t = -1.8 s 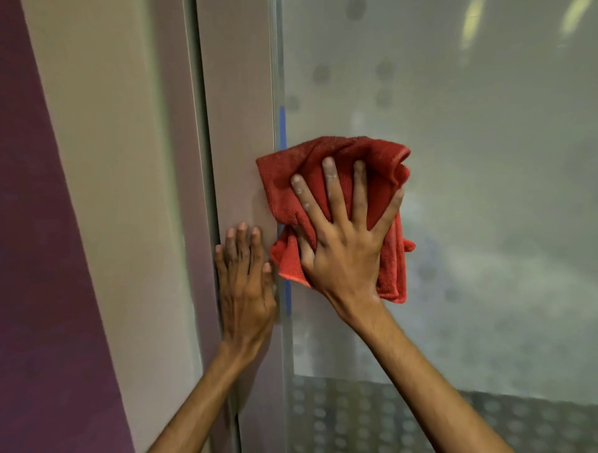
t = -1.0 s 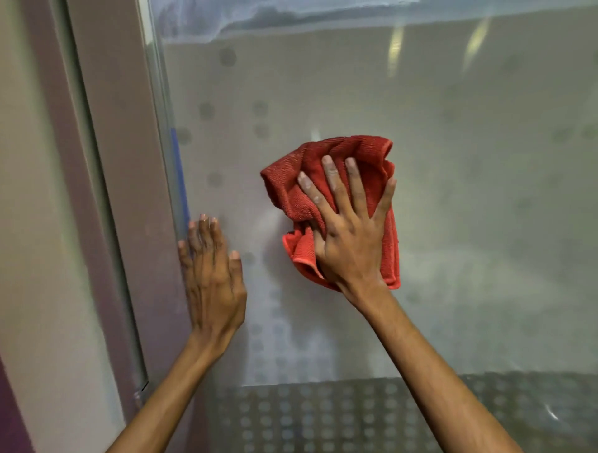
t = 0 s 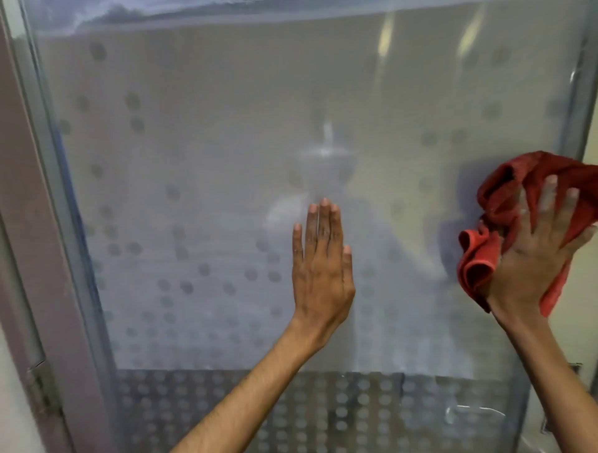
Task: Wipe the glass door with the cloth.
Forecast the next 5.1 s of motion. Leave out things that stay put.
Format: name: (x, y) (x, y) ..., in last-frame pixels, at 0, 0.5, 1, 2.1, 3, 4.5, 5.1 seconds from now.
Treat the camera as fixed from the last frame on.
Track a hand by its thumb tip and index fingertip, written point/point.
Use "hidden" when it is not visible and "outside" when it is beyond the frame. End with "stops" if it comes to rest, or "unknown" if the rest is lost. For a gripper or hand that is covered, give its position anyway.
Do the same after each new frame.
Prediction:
red cloth: (528, 229) (446, 267) (258, 239) (154, 286) (424, 275) outside hidden
left hand: (340, 245)/(327, 206) (295, 268)/(285, 229) (161, 269)/(140, 234) (96, 310)/(75, 280) (368, 308)/(342, 260) outside unknown
right hand: (480, 220)/(525, 185) (414, 256)/(445, 231) (222, 242)/(231, 195) (131, 298)/(127, 263) (404, 299)/(404, 251) outside unknown

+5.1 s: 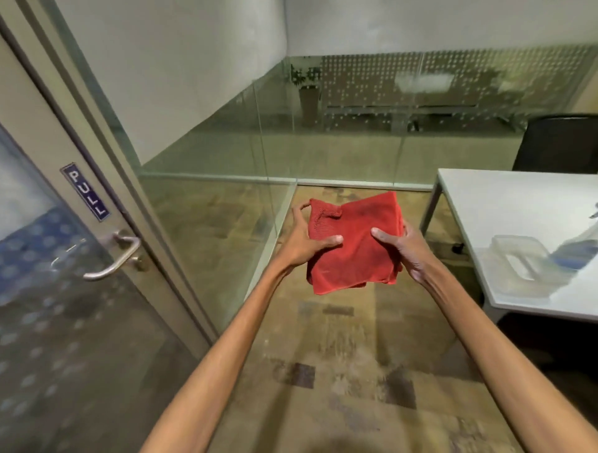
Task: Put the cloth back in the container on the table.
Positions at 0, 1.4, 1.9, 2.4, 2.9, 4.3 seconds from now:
red cloth: (355, 243) (564, 204) (572, 213) (565, 239) (546, 262) (553, 267)
left hand: (340, 242)/(313, 206) (531, 211)/(531, 186) (545, 208)/(534, 211) (542, 228)/(529, 229) (531, 260)/(517, 255) (537, 257)/(531, 246)
right hand: (370, 232)/(377, 219) (578, 203)/(587, 187) (589, 209)/(591, 215) (578, 225)/(575, 232) (556, 257)/(554, 255) (570, 248)/(570, 250)

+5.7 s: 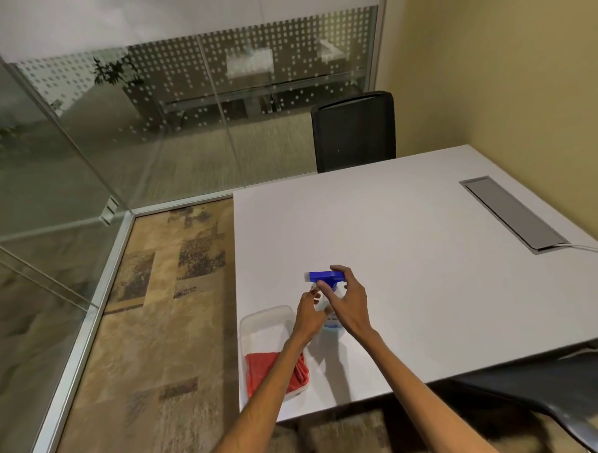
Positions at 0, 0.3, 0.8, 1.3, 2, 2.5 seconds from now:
spray bottle with blue nozzle: (331, 300) (330, 304) (313, 287) (276, 276) (252, 309) (259, 319)
left hand: (333, 301)/(323, 288) (334, 299)/(328, 286) (311, 291)/(303, 276) (270, 272)/(269, 264) (255, 316)/(249, 304) (257, 326)/(254, 312)
right hand: (320, 281)/(330, 269) (320, 280)/(325, 276) (295, 264)/(306, 258) (259, 260)/(268, 238) (241, 303)/(245, 281) (249, 315)/(254, 296)

